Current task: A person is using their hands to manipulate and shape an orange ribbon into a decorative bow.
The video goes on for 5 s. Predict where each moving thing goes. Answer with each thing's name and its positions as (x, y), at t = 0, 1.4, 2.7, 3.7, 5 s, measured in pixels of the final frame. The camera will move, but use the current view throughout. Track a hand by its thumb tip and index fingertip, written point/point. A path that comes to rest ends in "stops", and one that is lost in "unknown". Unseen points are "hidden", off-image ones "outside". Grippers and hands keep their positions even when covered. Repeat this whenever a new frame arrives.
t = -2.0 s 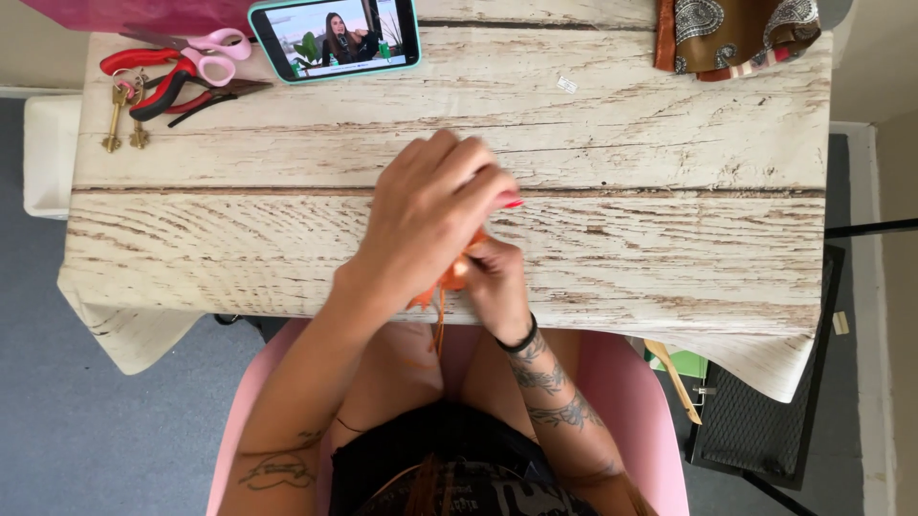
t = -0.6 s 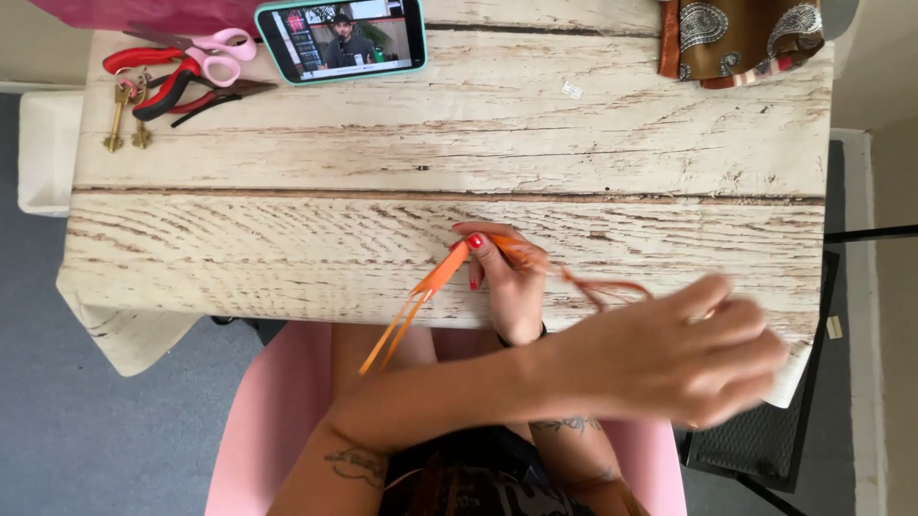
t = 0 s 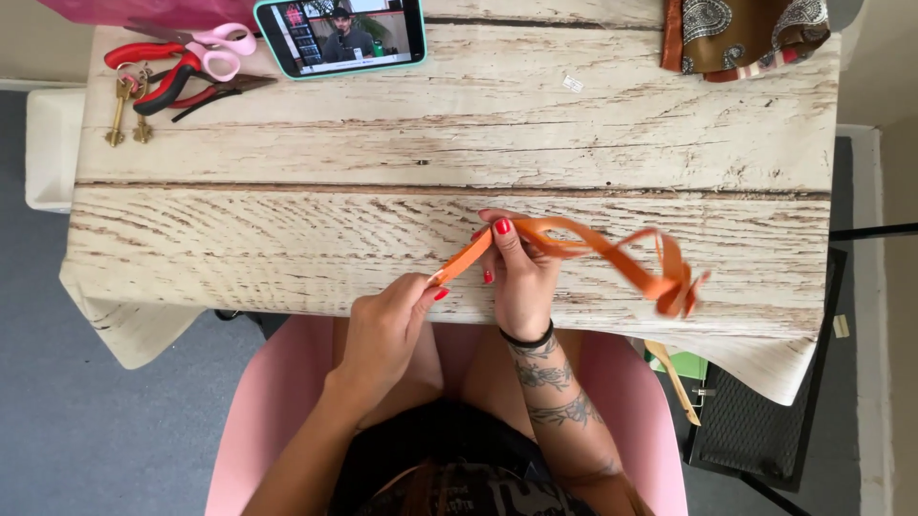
orange ribbon pull bow: (552, 234) (531, 221) (518, 235) (552, 216) (506, 233)
left hand: (437, 294)/(433, 297) (503, 231)/(491, 227) (832, 160)/(850, 175) (444, 291)/(425, 328) (456, 237)/(459, 234)
right hand: (504, 222)/(488, 218) (509, 234)/(509, 238) (440, 243)/(429, 241) (501, 220)/(485, 222) (497, 237)/(493, 226)

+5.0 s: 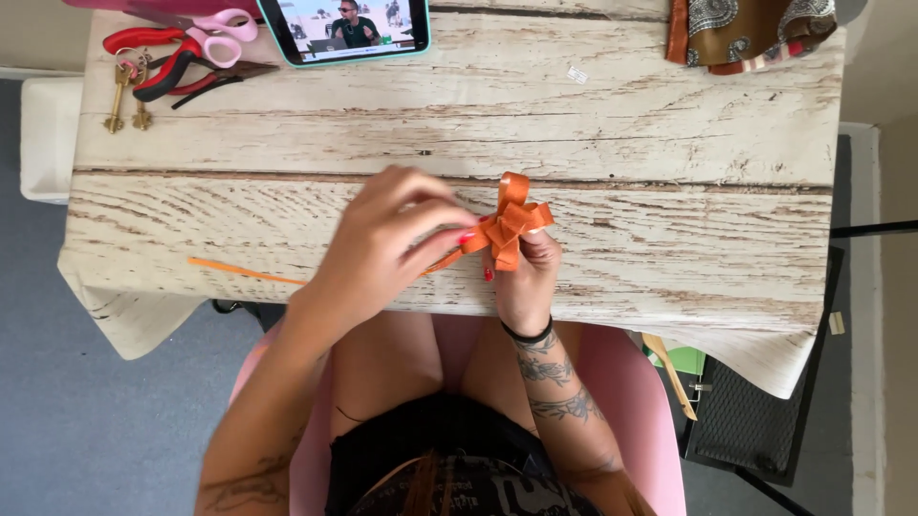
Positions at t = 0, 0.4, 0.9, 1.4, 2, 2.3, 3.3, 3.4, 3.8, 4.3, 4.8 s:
orange ribbon pull bow: (509, 224) (518, 220) (499, 240) (508, 274) (548, 262) (558, 252) (559, 214) (551, 214) (550, 213) (509, 225) (532, 226)
left hand: (460, 226)/(463, 222) (511, 241)/(504, 228) (694, 255)/(707, 230) (761, 438)/(740, 431) (430, 261)/(416, 309) (422, 277)/(403, 321) (203, 279)/(210, 307) (208, 259)/(200, 245) (463, 277)/(473, 263) (418, 242)/(427, 234) (551, 177)/(535, 173)
right hand: (499, 228)/(495, 218) (497, 227)/(489, 220) (452, 233)/(441, 237) (454, 231)/(438, 232) (476, 224)/(463, 224) (493, 225)/(482, 228) (538, 216)/(538, 210) (531, 218)/(527, 216) (530, 218)/(528, 215) (501, 228)/(499, 228) (472, 231)/(473, 244)

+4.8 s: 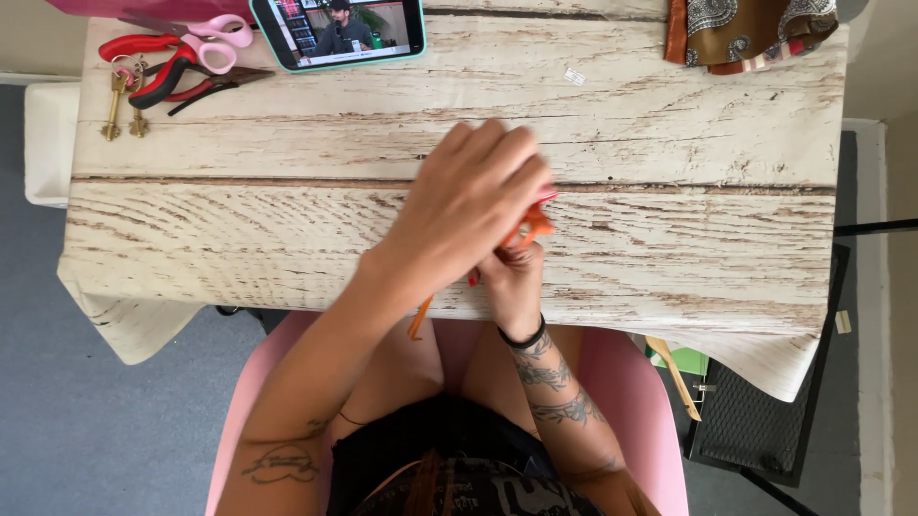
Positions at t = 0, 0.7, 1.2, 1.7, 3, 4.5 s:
orange ribbon pull bow: (528, 229) (509, 256) (555, 246) (549, 258) (543, 220) (512, 241)
left hand: (545, 180)/(528, 177) (725, 382)/(729, 381) (424, 292)/(417, 305) (404, 275)/(402, 318) (274, 264)/(260, 237) (529, 234)/(522, 227)
right hand: (468, 234)/(470, 246) (462, 232)/(448, 234) (474, 224)/(471, 229) (470, 224)/(458, 225) (527, 224)/(522, 222) (503, 230)/(497, 231)

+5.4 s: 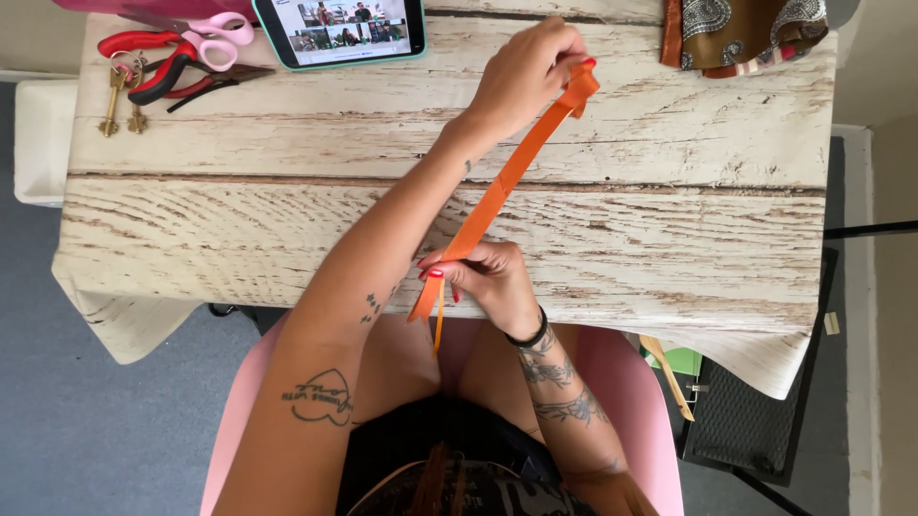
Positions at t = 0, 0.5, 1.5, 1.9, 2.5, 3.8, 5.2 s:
orange ribbon pull bow: (505, 183) (540, 207) (543, 212) (552, 206) (578, 213) (506, 207) (596, 201)
left hand: (587, 57)/(573, 71) (473, 138)/(488, 128) (404, 264)/(464, 266) (409, 276)/(410, 324) (248, 270)/(256, 320) (579, 124)/(566, 135) (390, 295)/(373, 338)
right hand: (435, 268)/(426, 261) (490, 237)/(477, 234) (492, 225)/(484, 226) (508, 222)/(496, 222) (566, 214)/(559, 207) (446, 255)/(440, 242) (548, 215)/(536, 214)

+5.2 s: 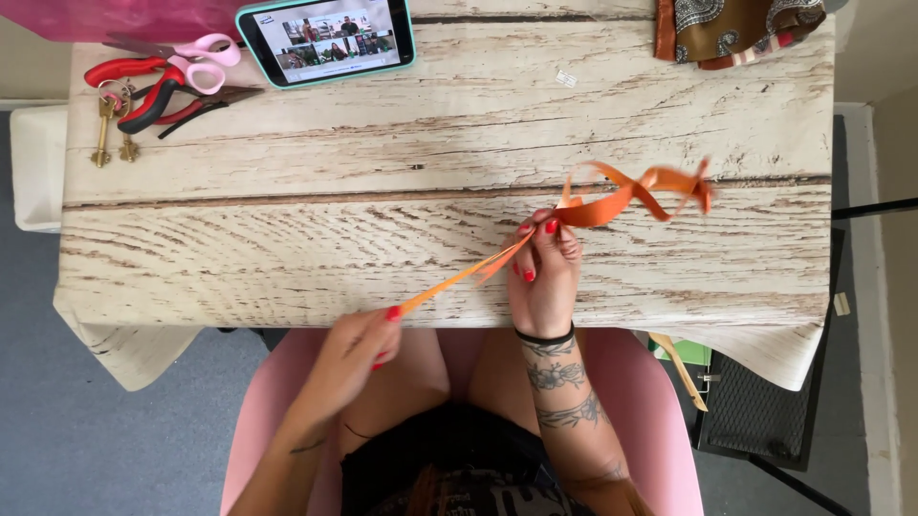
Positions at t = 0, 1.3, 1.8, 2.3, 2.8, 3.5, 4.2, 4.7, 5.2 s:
orange ribbon pull bow: (595, 205) (503, 244) (511, 228) (494, 218) (566, 211) (533, 231) (495, 255) (499, 193) (548, 207)
left hand: (392, 312)/(378, 356) (516, 236)/(499, 219) (563, 173)/(549, 167) (558, 108)/(556, 106) (450, 292)/(453, 324) (234, 259)/(233, 250) (516, 235)/(505, 227) (574, 76)/(558, 81) (454, 185)/(466, 206)
right hand: (547, 220)/(536, 220) (486, 241)/(489, 223) (459, 262)/(455, 254) (440, 288)/(434, 279) (512, 225)/(506, 231) (517, 239)/(516, 233) (484, 248)/(484, 244) (435, 298)/(429, 289) (496, 239)/(490, 236)

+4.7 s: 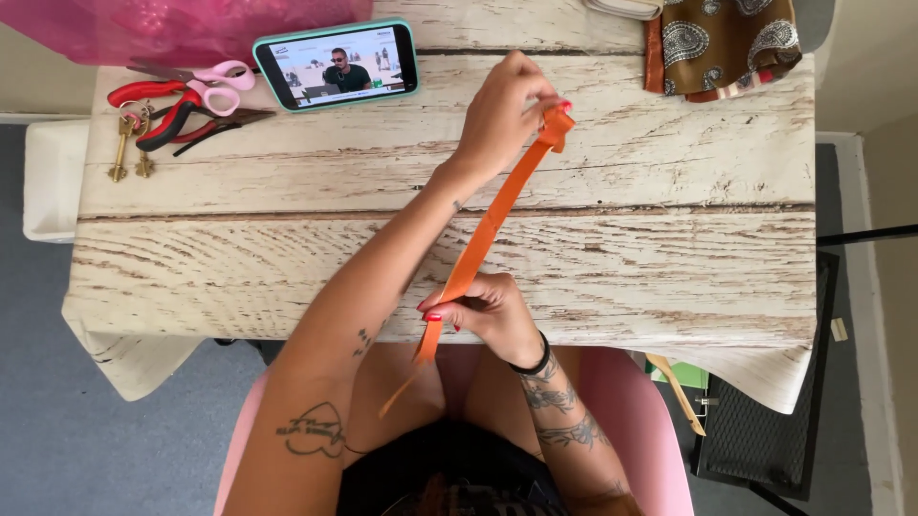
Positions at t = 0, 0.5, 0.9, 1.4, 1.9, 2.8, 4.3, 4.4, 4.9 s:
orange ribbon pull bow: (495, 215) (542, 229) (567, 235) (549, 245) (506, 266) (500, 241) (543, 248) (535, 249) (516, 265)
left hand: (567, 107)/(552, 112) (452, 208)/(463, 227) (424, 351)/(397, 395) (299, 382)/(293, 406) (505, 262)/(521, 249) (516, 101)/(517, 98) (188, 277)/(190, 263) (287, 253)/(299, 248) (531, 243)/(527, 241)
right hand: (432, 315)/(426, 306) (492, 259)/(486, 256) (523, 245)/(519, 248) (531, 249)/(532, 242) (491, 264)/(498, 256) (454, 286)/(453, 278) (522, 251)/(525, 248) (520, 252)/(523, 258) (496, 259)/(503, 263)

